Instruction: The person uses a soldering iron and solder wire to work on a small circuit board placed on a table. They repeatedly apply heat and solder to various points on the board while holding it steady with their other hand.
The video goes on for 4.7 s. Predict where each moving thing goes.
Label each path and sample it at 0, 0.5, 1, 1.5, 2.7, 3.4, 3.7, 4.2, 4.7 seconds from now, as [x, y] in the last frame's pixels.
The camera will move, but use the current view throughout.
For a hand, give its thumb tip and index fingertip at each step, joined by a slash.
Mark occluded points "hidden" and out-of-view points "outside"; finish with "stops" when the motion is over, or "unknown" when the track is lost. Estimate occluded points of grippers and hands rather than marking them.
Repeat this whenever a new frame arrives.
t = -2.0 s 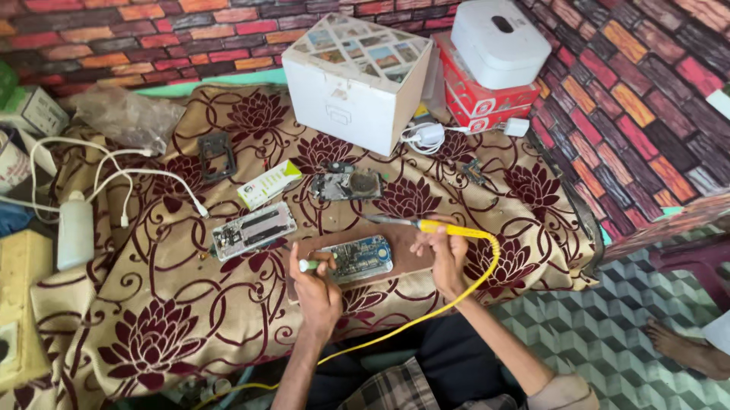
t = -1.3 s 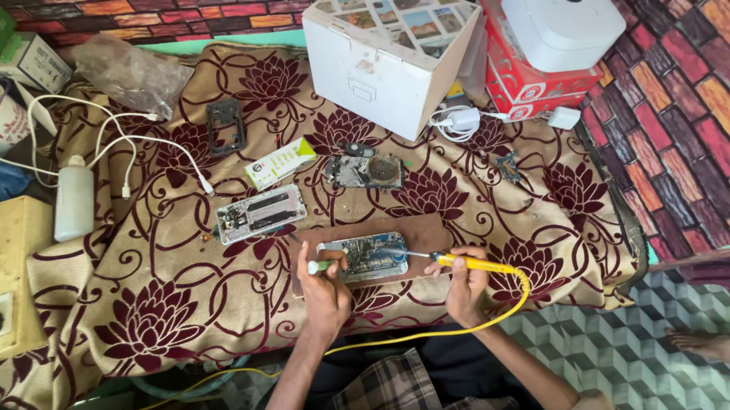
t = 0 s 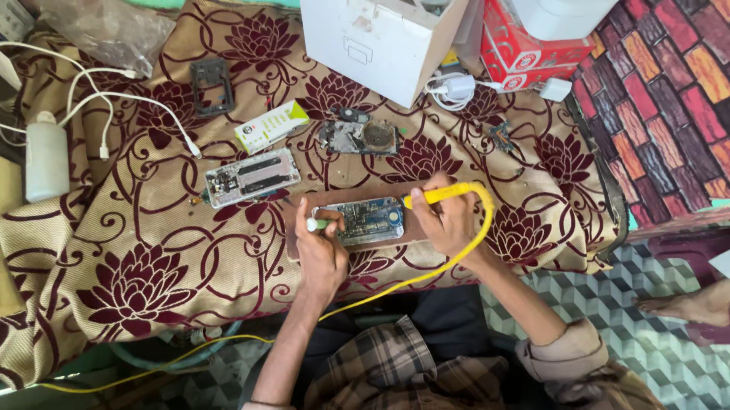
yellow soldering iron: [424, 198] [421, 185] [422, 222] [448, 192] [413, 156] [445, 207] [447, 212] [437, 217] [437, 220]
left hand: [327, 224]/[307, 201] [325, 227]/[306, 203] [327, 231]/[309, 206] [328, 233]/[316, 208] [324, 242]/[320, 218] [326, 233]/[315, 210] [327, 231]/[312, 211] [321, 237]/[312, 218] [320, 241]/[323, 228]
right hand: [417, 194]/[429, 204] [401, 180]/[415, 198] [402, 210]/[419, 227] [463, 184]/[450, 191] [409, 150]/[406, 151] [464, 201]/[449, 202] [461, 209]/[452, 205] [435, 226]/[440, 216] [436, 228]/[438, 217]

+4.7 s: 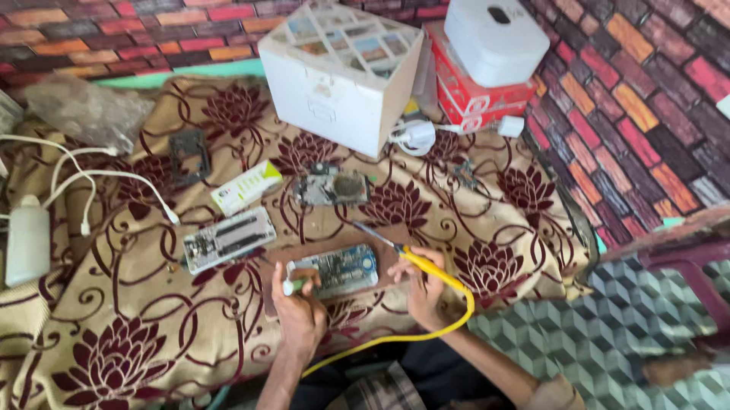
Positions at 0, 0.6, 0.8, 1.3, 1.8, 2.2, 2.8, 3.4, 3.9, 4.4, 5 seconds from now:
yellow soldering iron: [413, 257] [417, 259] [415, 256] [411, 253] [412, 261] [412, 259] [420, 251] [412, 232] [415, 243] stops
left hand: [302, 290]/[304, 276] [302, 286]/[295, 268] [303, 287]/[278, 264] [303, 283]/[276, 264] [303, 285]/[280, 258] [301, 282]/[278, 260] [303, 282]/[279, 260] [305, 281]/[295, 260] stops
right hand: [413, 266]/[413, 254] [416, 266]/[418, 253] [417, 263]/[418, 251] [418, 260]/[416, 249] [423, 258]/[419, 255] [422, 253]/[418, 254] [433, 255]/[424, 248] [419, 239]/[417, 226] [418, 251]/[420, 240] stops

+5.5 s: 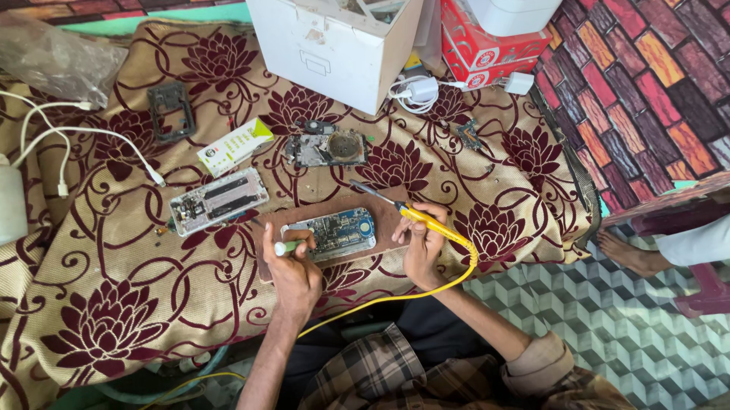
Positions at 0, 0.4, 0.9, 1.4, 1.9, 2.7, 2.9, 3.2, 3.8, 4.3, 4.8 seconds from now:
left hand: [296, 244]/[280, 226] [296, 247]/[274, 226] stops

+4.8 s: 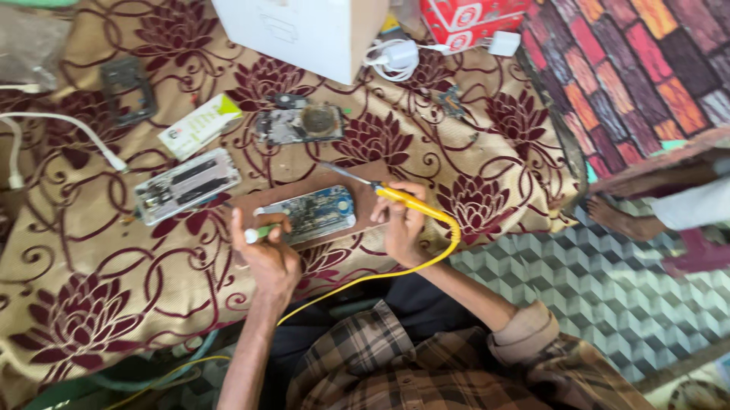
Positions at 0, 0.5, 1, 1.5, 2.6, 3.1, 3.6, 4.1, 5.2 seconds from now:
left hand: [272, 231]/[240, 207] [272, 230]/[256, 210] [276, 239]/[259, 216] [274, 229]/[239, 210] stops
right hand: [397, 202]/[395, 187] [412, 189]/[402, 191] [410, 189]/[401, 189] [403, 192]/[402, 186] [400, 199]/[400, 190] stops

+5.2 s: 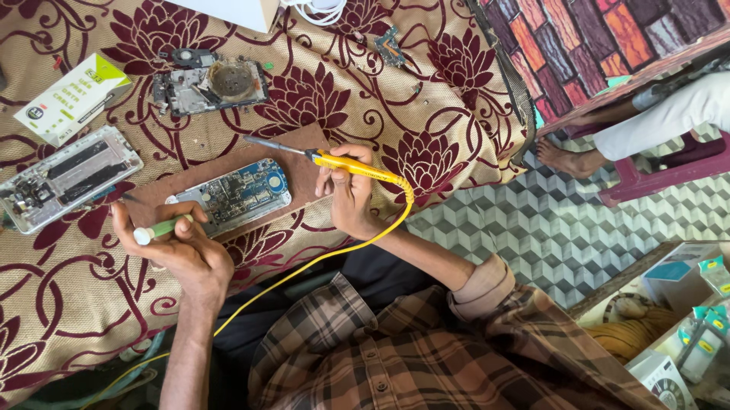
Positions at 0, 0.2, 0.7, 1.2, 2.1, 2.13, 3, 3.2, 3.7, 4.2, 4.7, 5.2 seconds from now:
left hand: [177, 214]/[126, 206] [175, 215]/[123, 207] [173, 215]/[119, 206] [172, 214]/[117, 203] [175, 213]/[121, 205] [175, 213]/[120, 205] [175, 212]/[122, 204] [174, 214]/[122, 207] [175, 212]/[120, 204] [175, 213]/[124, 203] [174, 211]/[118, 205] [169, 214]/[111, 202]

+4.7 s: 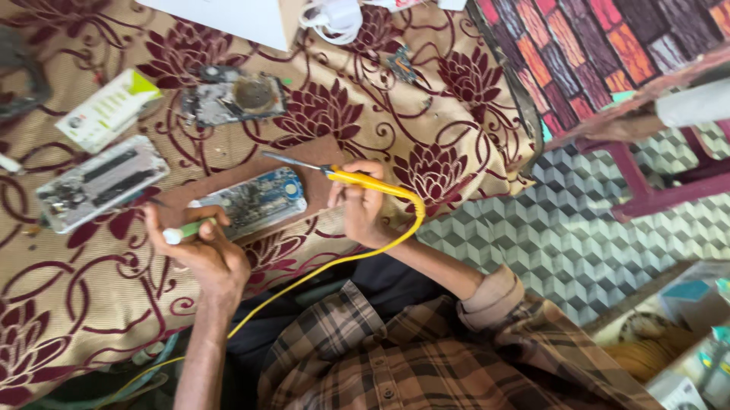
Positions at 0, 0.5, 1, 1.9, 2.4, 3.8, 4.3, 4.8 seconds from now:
yellow soldering iron: [340, 175] [341, 179] [337, 190] [330, 195] [277, 157] [274, 163] [279, 161] [275, 169]
small green screwdriver with white cap: [188, 230] [184, 227] [188, 227] [191, 227] [191, 221] [198, 221] [196, 216] [192, 220]
left hand: [203, 217]/[154, 209] [198, 219]/[149, 207] [200, 220]/[149, 204] [205, 221]/[155, 204] [205, 223]/[157, 199] [211, 220]/[164, 197] [205, 212]/[162, 186] [208, 221]/[149, 198]
right hand: [352, 178]/[350, 169] [359, 178]/[351, 172] [355, 189]/[348, 183] [339, 192]/[345, 187] [251, 155]/[277, 162] [247, 191]/[274, 172] [251, 177]/[268, 167] [265, 180]/[268, 171]

